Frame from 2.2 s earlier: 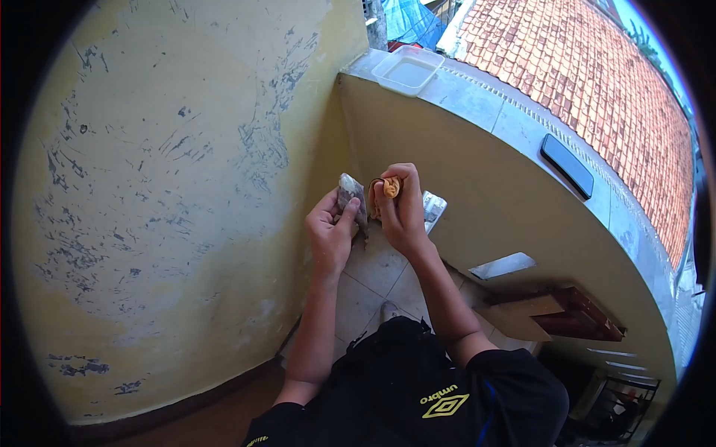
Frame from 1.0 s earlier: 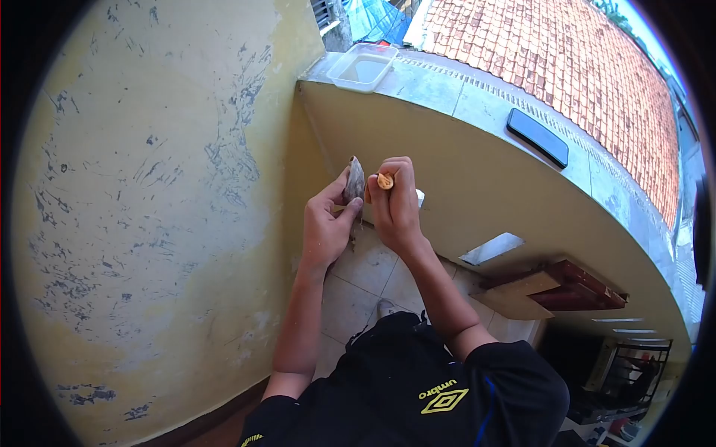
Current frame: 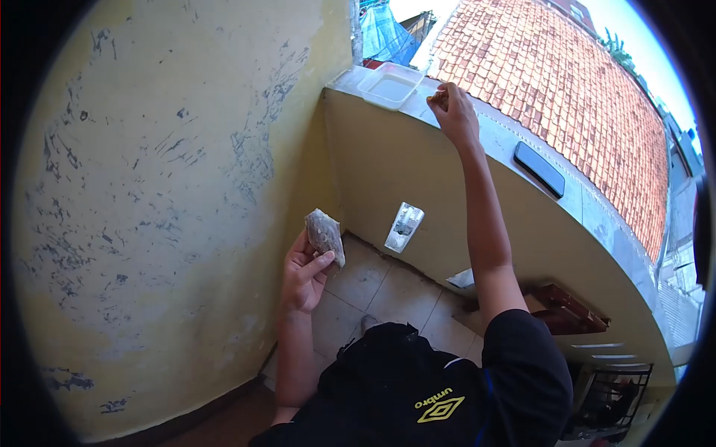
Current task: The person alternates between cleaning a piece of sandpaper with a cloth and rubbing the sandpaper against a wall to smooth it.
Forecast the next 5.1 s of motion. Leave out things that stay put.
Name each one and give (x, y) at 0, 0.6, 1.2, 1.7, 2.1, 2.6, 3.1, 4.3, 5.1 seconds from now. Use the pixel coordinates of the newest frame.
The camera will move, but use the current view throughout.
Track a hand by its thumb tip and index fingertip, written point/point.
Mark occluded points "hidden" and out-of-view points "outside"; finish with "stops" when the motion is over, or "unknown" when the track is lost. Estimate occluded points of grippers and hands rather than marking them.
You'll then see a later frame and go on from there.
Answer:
folded gray-brown sandpaper: (324, 235) (236, 316) (189, 445) outside outside outside hidden hidden hidden
rolled orange-brown cloth: (440, 99) (432, 117) stops
left hand: (330, 256)/(319, 219) (223, 326)/(226, 304) outside/(185, 446) outside outside outside unknown
right hand: (430, 101)/(441, 89) (279, 280)/(273, 274) (185, 438)/(180, 436) outside outside outside unknown

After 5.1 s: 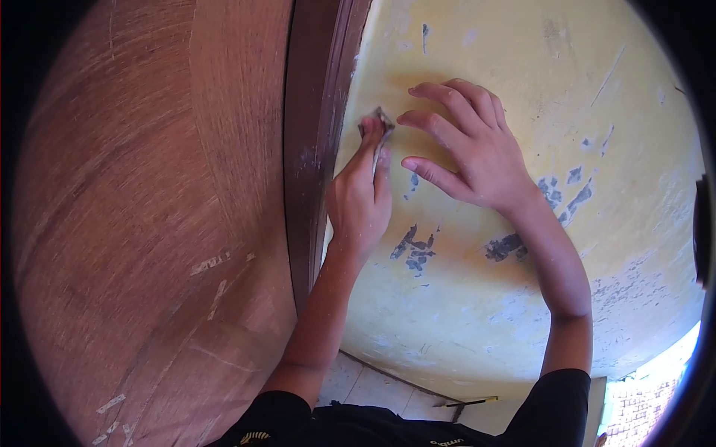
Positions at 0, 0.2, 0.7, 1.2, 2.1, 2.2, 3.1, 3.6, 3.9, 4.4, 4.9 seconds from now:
folded gray-brown sandpaper: (378, 126) (376, 150) (378, 109) (378, 97) (372, 183) (375, 161) (357, 210) (361, 195) (363, 195) (358, 189) (370, 198)
left hand: (385, 147)/(379, 115) (385, 165)/(378, 131) (385, 139)/(379, 106) (384, 134)/(378, 107) (377, 206)/(372, 173) (382, 186)/(376, 151) (361, 227)/(353, 197) (366, 217)/(360, 186) (367, 217)/(362, 189) (367, 209)/(361, 182) (379, 202)/(367, 175)
right hand: (410, 158)/(413, 120) (411, 158)/(412, 115) (409, 164)/(407, 115) (409, 171)/(405, 115) (406, 170)/(405, 115) (403, 165)/(401, 112) (398, 162)/(396, 111) (400, 162)/(398, 114) (398, 163)/(398, 114) (404, 165)/(407, 120) (411, 173)/(417, 129)

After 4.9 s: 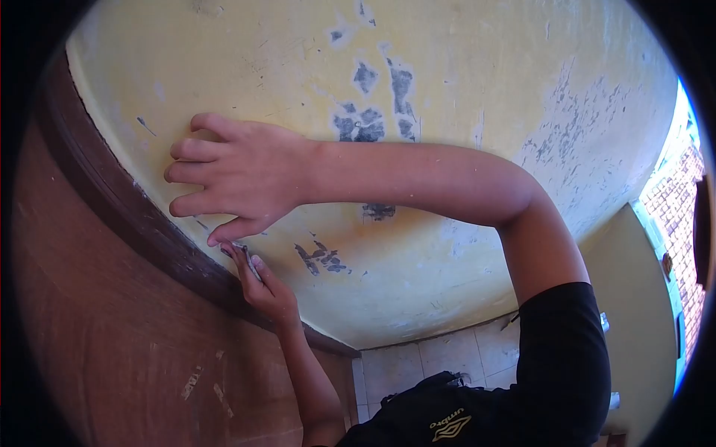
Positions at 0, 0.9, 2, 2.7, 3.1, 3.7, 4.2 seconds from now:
folded gray-brown sandpaper: (243, 256) (214, 232) (214, 233) (222, 237) (216, 230) (218, 244) (196, 223)
left hand: (250, 254)/(228, 240) (229, 243)/(213, 225) (229, 250)/(212, 229) (241, 254)/(218, 233) (237, 246)/(209, 227) (228, 246)/(204, 229) (219, 244)/(196, 227)
right hand: (216, 238)/(187, 207) (210, 235)/(183, 203) (206, 236)/(181, 208) (205, 235)/(178, 206) (204, 239)/(175, 208) stops

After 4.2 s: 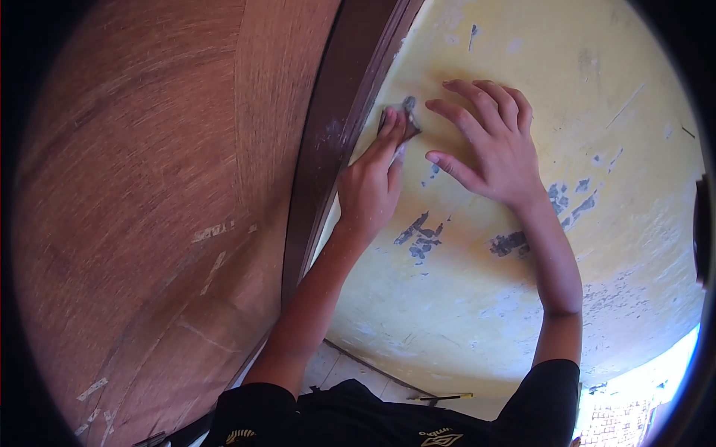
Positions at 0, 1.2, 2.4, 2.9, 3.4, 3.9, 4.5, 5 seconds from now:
folded gray-brown sandpaper: (401, 122) (409, 98) (405, 121) (400, 150) (402, 120) (403, 157) (399, 131) (429, 171)
left hand: (399, 155)/(397, 124) (406, 135)/(409, 103) (402, 145)/(403, 109) (403, 166)/(402, 134) (407, 149)/(405, 117) (399, 183)/(402, 149) (403, 156)/(401, 120) (411, 181)/(419, 142)

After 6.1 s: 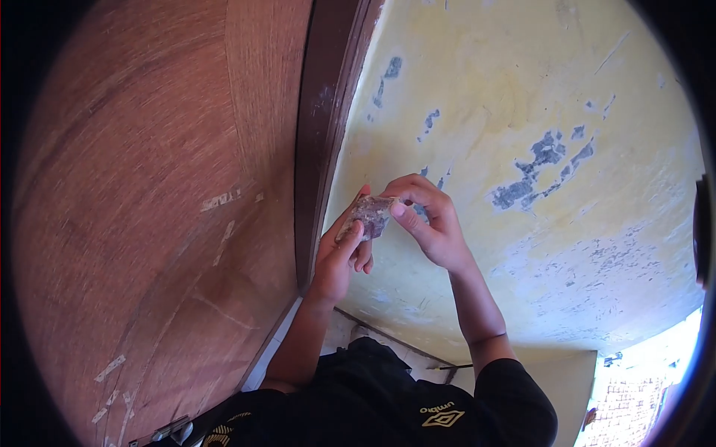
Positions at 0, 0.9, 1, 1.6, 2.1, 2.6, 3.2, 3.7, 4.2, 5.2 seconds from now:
folded gray-brown sandpaper: (370, 216) (378, 246) (381, 245) (382, 105) (393, 97) (379, 99) (389, 81) (384, 77) (389, 67) (388, 69)
left hand: (353, 221)/(367, 192) (366, 251)/(375, 244) (372, 251)/(383, 247) (341, 176)/(337, 167) (352, 123)/(338, 107) (363, 116)/(336, 83) (375, 127)/(340, 86) (378, 129)/(339, 89) (382, 131)/(343, 96) (384, 130)/(349, 95)
right hand: (392, 206)/(389, 200) (390, 274)/(373, 236) (395, 267)/(378, 237) (402, 118)/(391, 104) (414, 111)/(398, 100) (394, 116)/(379, 108) (398, 107)/(383, 98) (396, 92)/(382, 84) (396, 95)/(380, 87) (398, 83)/(388, 78)

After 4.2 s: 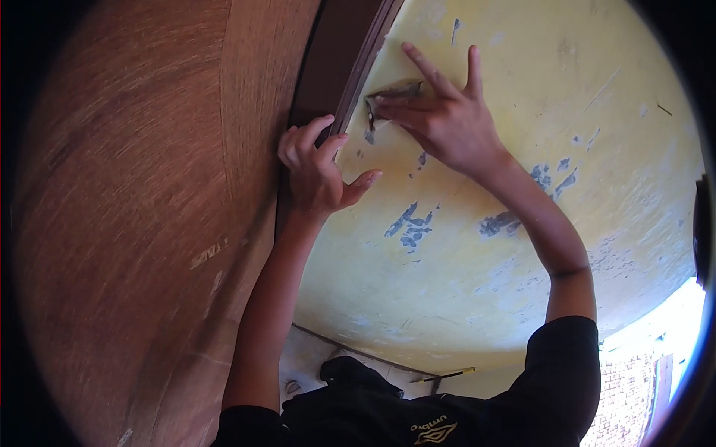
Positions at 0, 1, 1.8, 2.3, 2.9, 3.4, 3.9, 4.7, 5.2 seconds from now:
folded gray-brown sandpaper: (388, 103) (388, 105) (366, 159) (383, 133) (397, 89) (386, 111) (357, 166) (364, 155) (379, 235)
left hand: (379, 172)/(339, 134) (381, 171)/(346, 133) (384, 172)/(343, 130) (392, 182)/(345, 132) (392, 195)/(345, 139) (380, 182)/(341, 129) (376, 180)/(343, 132) (385, 183)/(340, 129) (332, 266)/(313, 240)
right hand: (394, 134)/(377, 124) (398, 122)/(386, 115) (379, 168)/(370, 162) (388, 155)/(377, 147) (406, 106)/(393, 96) (397, 126)/(387, 113) (376, 181)/(364, 170) (379, 173)/(365, 161) (387, 251)/(379, 239)

